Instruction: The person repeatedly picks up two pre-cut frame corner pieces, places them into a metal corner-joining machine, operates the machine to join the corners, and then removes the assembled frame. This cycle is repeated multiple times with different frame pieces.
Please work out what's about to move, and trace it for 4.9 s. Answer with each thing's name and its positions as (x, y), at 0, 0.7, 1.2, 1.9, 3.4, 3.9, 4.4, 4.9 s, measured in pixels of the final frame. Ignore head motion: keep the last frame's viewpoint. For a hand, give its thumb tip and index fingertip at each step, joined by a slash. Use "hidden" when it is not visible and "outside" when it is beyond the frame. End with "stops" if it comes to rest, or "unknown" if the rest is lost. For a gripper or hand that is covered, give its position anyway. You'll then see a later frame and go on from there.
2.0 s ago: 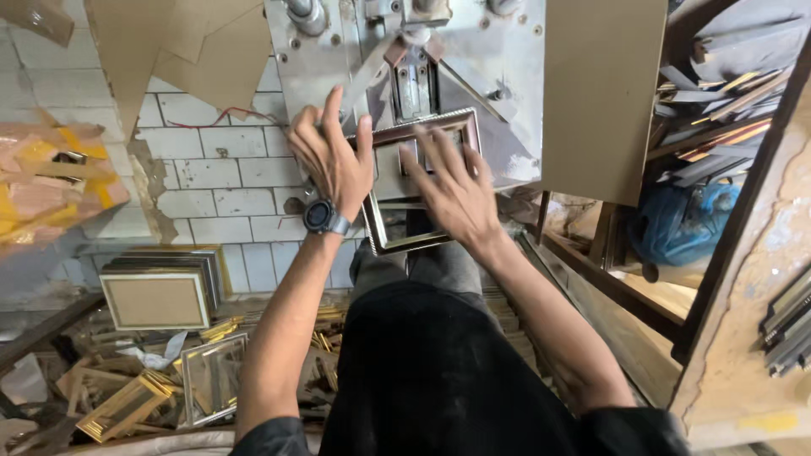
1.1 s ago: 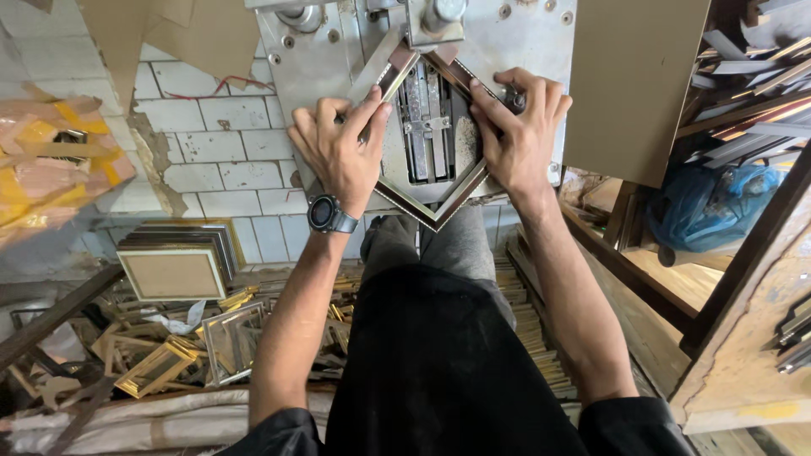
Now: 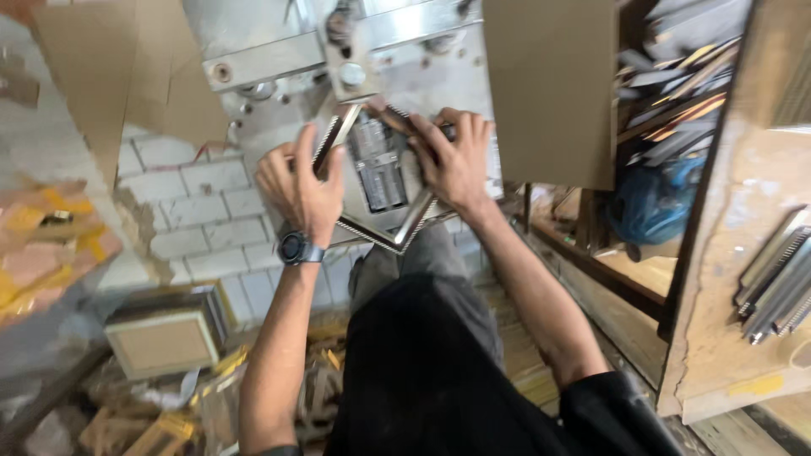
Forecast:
brown picture frame with silver trim: (378, 175) (654, 131) outside outside stops
short brown moulding strip: hidden hidden outside (767, 255) (307, 118) (308, 105) (329, 106) (352, 162)
long brown moulding strip: hidden hidden hidden outside (396, 105) (398, 96) (392, 97) (410, 137)
left hand: (343, 151)/(314, 128) (607, 215)/(589, 164) outside (754, 267)/(766, 261) (315, 143)/(303, 121) (315, 136)/(305, 115) (328, 148)/(319, 133) (343, 195)/(323, 193)
right hand: (418, 144)/(417, 115) (743, 215)/(794, 202) outside outside (400, 122)/(391, 98) (397, 113)/(390, 93) (400, 127)/(400, 107) (802, 244)/outside

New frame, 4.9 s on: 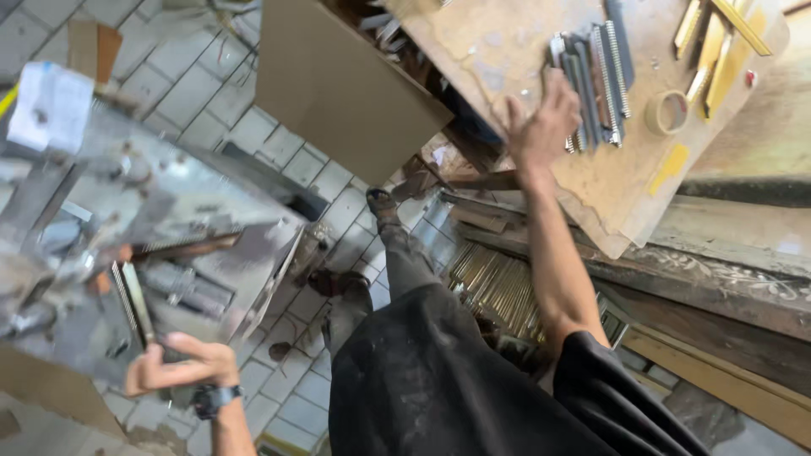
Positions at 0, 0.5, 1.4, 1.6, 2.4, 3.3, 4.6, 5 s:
long brown moulding strip: (184, 248) (184, 248) (184, 248) (184, 248) (249, 266) (265, 267) hidden hidden
short brown moulding strip: hidden hidden hidden hidden (178, 315) (176, 273) hidden hidden
long brown moulding strip: hidden (530, 85) (517, 72) (372, 238) hidden (217, 227) hidden hidden
brown picture frame with silver trim: hidden hidden hidden hidden hidden hidden (223, 260) (241, 255)
left hand: (175, 334)/(160, 345) (415, 179)/(411, 179) (363, 204)/(387, 185) (340, 245)/(346, 236) (190, 352)/(168, 339) (193, 288)/(168, 280) (263, 281)/(254, 263) (207, 300)/(190, 303)
right hand: (500, 102)/(540, 85) (531, 112)/(543, 89) (498, 95)/(498, 79) (357, 226)/(342, 221) (272, 263)/(232, 256) (242, 227)/(219, 220) (254, 234)/(234, 218) (268, 208)/(242, 201)

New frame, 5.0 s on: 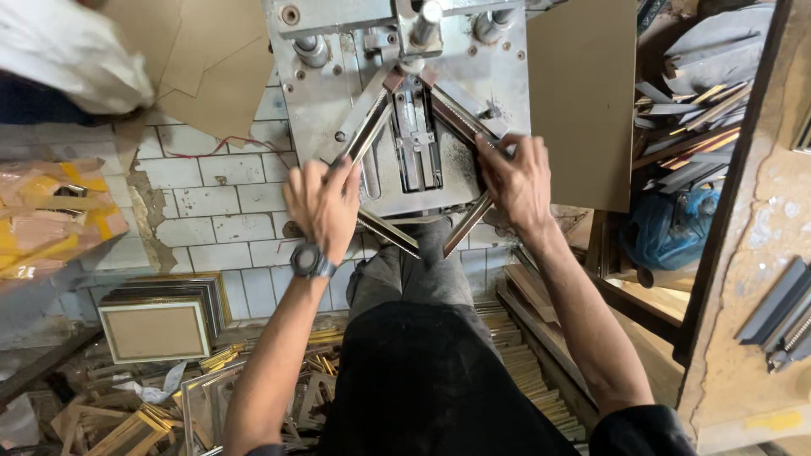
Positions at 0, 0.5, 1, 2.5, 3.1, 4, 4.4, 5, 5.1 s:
brown picture frame with silver trim: (424, 167) (429, 162) (407, 202) (407, 160) (396, 183) outside outside stops
left hand: (365, 170)/(354, 160) (397, 132)/(394, 116) (370, 172)/(362, 158) (367, 136)/(362, 116) (361, 181)/(317, 153) outside outside (773, 303)/(778, 302) (768, 298)/(774, 296)
right hand: (479, 156)/(472, 132) (468, 128)/(466, 109) (438, 162)/(436, 145) (441, 128)/(438, 109) (448, 178)/(477, 144) outside unknown

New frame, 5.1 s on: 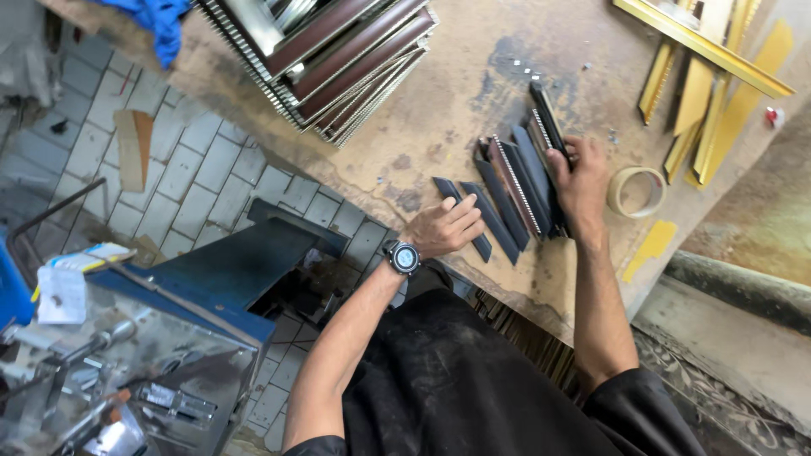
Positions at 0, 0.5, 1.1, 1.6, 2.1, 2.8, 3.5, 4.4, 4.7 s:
short brown moulding strip: (463, 219) (376, 259) (102, 440) (79, 434) (67, 439) (66, 450) outside stops
long brown moulding strip: (549, 124) (532, 181) (103, 420) (90, 402) (90, 402) (81, 417) (112, 418) (112, 418) (132, 394)
long brown moulding strip: hidden hidden hidden hidden hidden hidden (467, 178) (287, 361) (246, 363)
left hand: (472, 226)/(474, 220) (358, 263)/(361, 251) (133, 447)/(112, 449) (126, 427)/(101, 428) (119, 426)/(98, 427) (131, 433)/(117, 435) (251, 360)/(234, 382) outside outside
right hand: (557, 152)/(569, 145) (549, 194)/(551, 178) (176, 389)/(155, 386) (148, 372)/(129, 370) (143, 373)/(128, 370) (143, 390)/(137, 385) (472, 197)/(489, 178) (304, 376)/(293, 355) (187, 365)/(149, 370)

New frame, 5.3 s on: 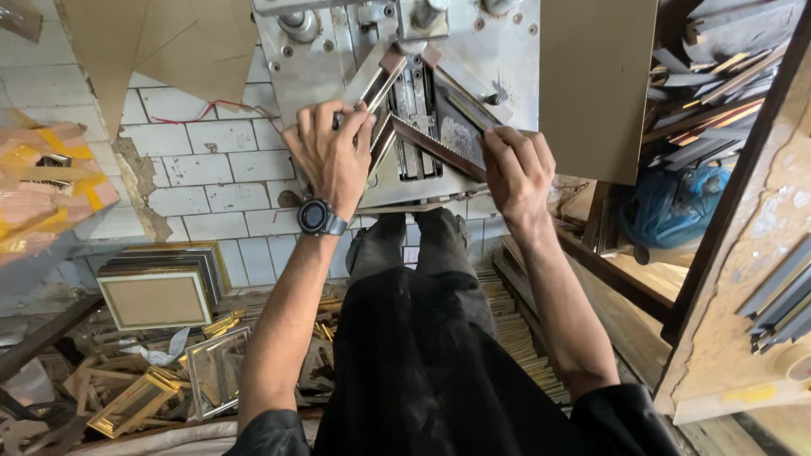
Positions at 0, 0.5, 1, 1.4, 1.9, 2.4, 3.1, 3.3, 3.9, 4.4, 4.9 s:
long brown moulding strip: (471, 110) (452, 87) (451, 83) (457, 104) hidden hidden hidden hidden hidden hidden hidden
brown picture frame with silver trim: hidden hidden hidden hidden (414, 147) (431, 133) (427, 140) (425, 145) (422, 190) (431, 132) (423, 132)
left hand: (369, 122)/(363, 113) (376, 114)/(372, 92) (375, 109)/(369, 89) (376, 129)/(374, 108) (410, 173)/(427, 159) (395, 112)/(386, 99) (392, 112)/(388, 89) (389, 115)/(383, 95) (352, 116)/(326, 90) (391, 154)/(372, 138) (393, 100)/(385, 80)
right hand: (481, 142)/(483, 132) (461, 110)/(461, 91) (453, 95)/(454, 80) (458, 121)/(457, 103) (448, 123)/(441, 102) (481, 107)/(485, 88) (471, 102)/(470, 86) (466, 104)/(465, 85) (417, 152)/(415, 136) (489, 138)/(506, 138) (467, 99)/(467, 79)

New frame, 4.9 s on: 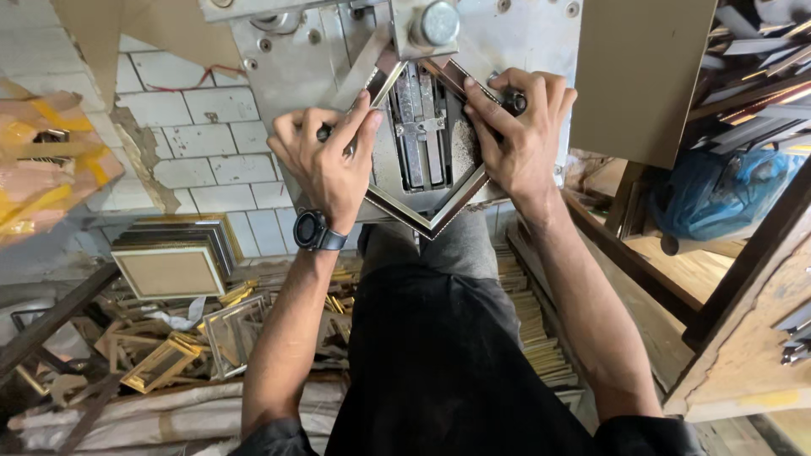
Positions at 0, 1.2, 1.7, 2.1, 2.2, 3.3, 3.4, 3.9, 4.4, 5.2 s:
brown picture frame with silver trim: (427, 142) (387, 233) outside outside outside outside outside hidden hidden hidden
short brown moulding strip: hidden outside outside outside outside (554, 230) (489, 203) (374, 54) (381, 51) (374, 67)
long brown moulding strip: hidden hidden hidden hidden hidden outside (693, 231) (491, 71) (495, 65) (483, 63)
left hand: (381, 117)/(369, 96) (345, 259)/(316, 251) outside unknown
right hand: (472, 110)/(471, 89) (449, 269)/(478, 241) outside unknown

